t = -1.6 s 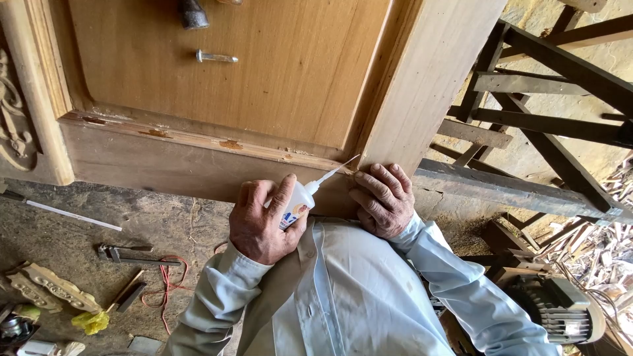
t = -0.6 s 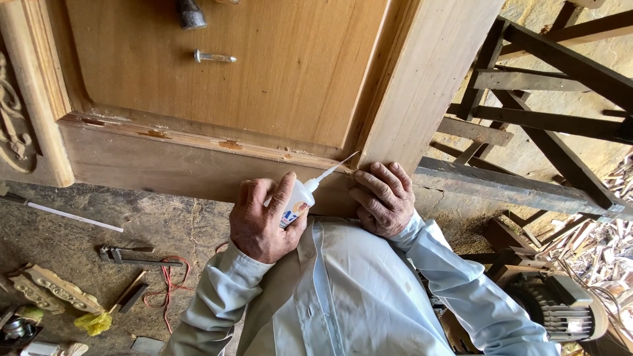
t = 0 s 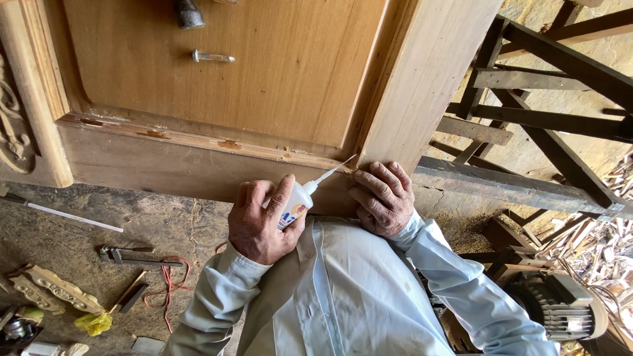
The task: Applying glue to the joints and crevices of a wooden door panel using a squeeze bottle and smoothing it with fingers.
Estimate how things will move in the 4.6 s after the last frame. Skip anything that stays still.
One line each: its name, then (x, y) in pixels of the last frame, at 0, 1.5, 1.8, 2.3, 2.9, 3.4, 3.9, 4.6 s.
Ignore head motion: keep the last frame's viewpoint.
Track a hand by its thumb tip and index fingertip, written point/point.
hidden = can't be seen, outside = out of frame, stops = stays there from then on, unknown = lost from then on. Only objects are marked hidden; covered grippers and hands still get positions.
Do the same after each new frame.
white squeeze glue bottle: (296, 204) (223, 218) (201, 224) (193, 215) (203, 215) (224, 219) (228, 218) (209, 219)
left hand: (302, 203)/(291, 178) (242, 227)/(210, 191) (225, 234)/(186, 196) (218, 230)/(174, 189) (226, 233)/(186, 188) (245, 237)/(210, 193) (249, 233)/(217, 190) (235, 237)/(193, 192)
right hand: (365, 200)/(348, 193) (341, 176)/(317, 174) (340, 166)/(315, 154) (350, 157)/(326, 135) (348, 215)/(340, 201) (350, 227)/(339, 206) (364, 209)/(361, 204) (350, 161)/(338, 151)

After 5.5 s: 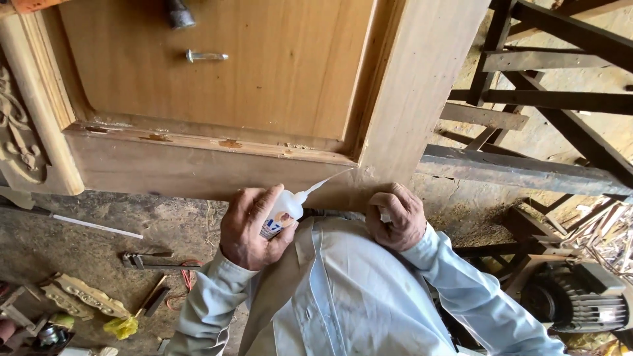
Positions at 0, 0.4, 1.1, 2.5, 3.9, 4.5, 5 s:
white squeeze glue bottle: (283, 213) (292, 210) (292, 208) (290, 204) (251, 236) (246, 247) (250, 255)
left hand: (289, 217)/(279, 188) (300, 213)/(290, 184) (300, 210)/(290, 184) (297, 207)/(288, 180) (266, 253)/(243, 215) (260, 264)/(230, 227) (267, 271)/(235, 237)
right hand: (371, 202)/(370, 206) (366, 199)/(363, 204) (367, 199)/(365, 202) (366, 198)/(366, 202) (363, 218)/(390, 189) (331, 225)/(335, 185) (341, 234)/(351, 199)

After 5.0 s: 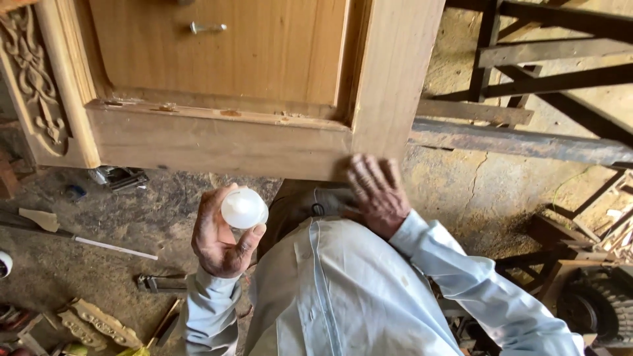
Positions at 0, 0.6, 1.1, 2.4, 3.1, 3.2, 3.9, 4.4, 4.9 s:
white squeeze glue bottle: (243, 211) (240, 202) (227, 200) (261, 205) (270, 199) (272, 199) (272, 196) (274, 191) (274, 189)
left hand: (260, 229)/(227, 192) (256, 224)/(234, 180) (236, 222)/(222, 177) (268, 219)/(267, 181) (277, 210)/(276, 174) (280, 211)/(279, 175) (279, 209)/(281, 173) (282, 204)/(283, 168) (280, 202)/(282, 167)
right hand: (341, 212)/(346, 172) (316, 203)/(332, 169) (317, 198)/(347, 164) (325, 193)/(346, 168) (289, 211)/(286, 192) (289, 211)/(284, 192) (290, 209)/(285, 197) stops

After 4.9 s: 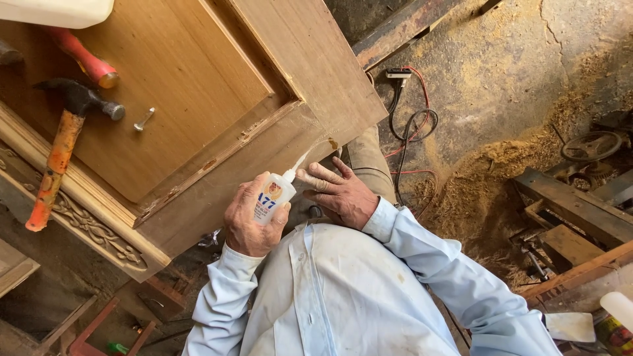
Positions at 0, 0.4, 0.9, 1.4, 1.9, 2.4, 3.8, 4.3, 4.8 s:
white squeeze glue bottle: (274, 196) (254, 201) (220, 189) (208, 211) (216, 281) outside outside outside outside
cut white plastic jug of sawdust: (55, 11) (55, 11) (55, 11) (55, 11) outside (175, 25) (88, 34) outside outside
left hand: (287, 204)/(268, 174) (266, 215)/(249, 180) (238, 200)/(200, 178) (227, 214)/(183, 218) (231, 280)/(201, 295) outside outside outside outside
right hand: (314, 201)/(304, 195) (321, 199)/(309, 197) (318, 154)/(296, 110) outside outside (292, 55)/(312, 53) (169, 138)/(153, 136) unknown

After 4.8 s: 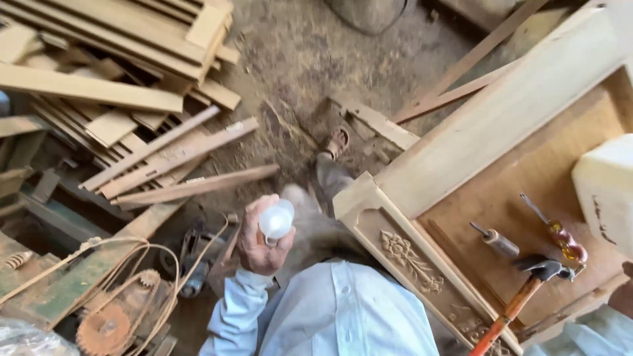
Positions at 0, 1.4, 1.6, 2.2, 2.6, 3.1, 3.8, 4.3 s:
white squeeze glue bottle: (276, 221) (269, 64) (315, 63) (537, 99) outside outside outside outside
cut white plastic jug of sawdust: (609, 193) outside outside outside outside outside (569, 236) (532, 231)
left hand: (292, 225)/(270, 202) (277, 87)/(283, 33) (327, 85)/(345, 39) (556, 119)/(591, 94) outside outside outside outside
right hand: (572, 234)/(588, 219) (340, 189)/(348, 204) (362, 182)/(368, 194) (453, 157)/(451, 174) (482, 161)/(481, 162) (588, 221)/(573, 221) (530, 201)/(537, 212) (516, 228)/(517, 236)

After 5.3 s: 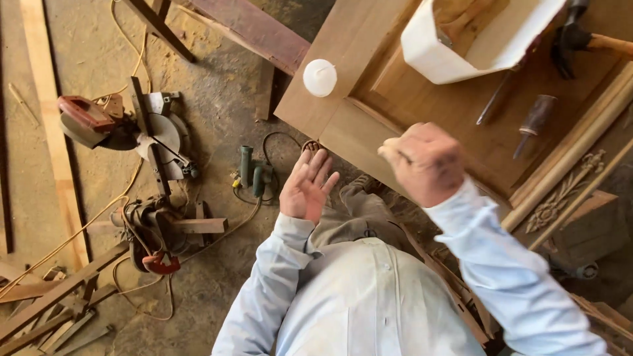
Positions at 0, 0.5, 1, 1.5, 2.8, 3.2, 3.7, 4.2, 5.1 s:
left hand: (307, 168)/(308, 149) (283, 118)/(303, 133) (283, 114)/(299, 127) (282, 115)/(294, 132) (281, 113)/(296, 127) (281, 107)/(301, 120) (271, 111)/(302, 117) stops
right hand: (387, 140)/(391, 151) (316, 134)/(319, 136) (314, 131)/(315, 129) (329, 145)/(321, 128) (336, 147)/(322, 130) stops

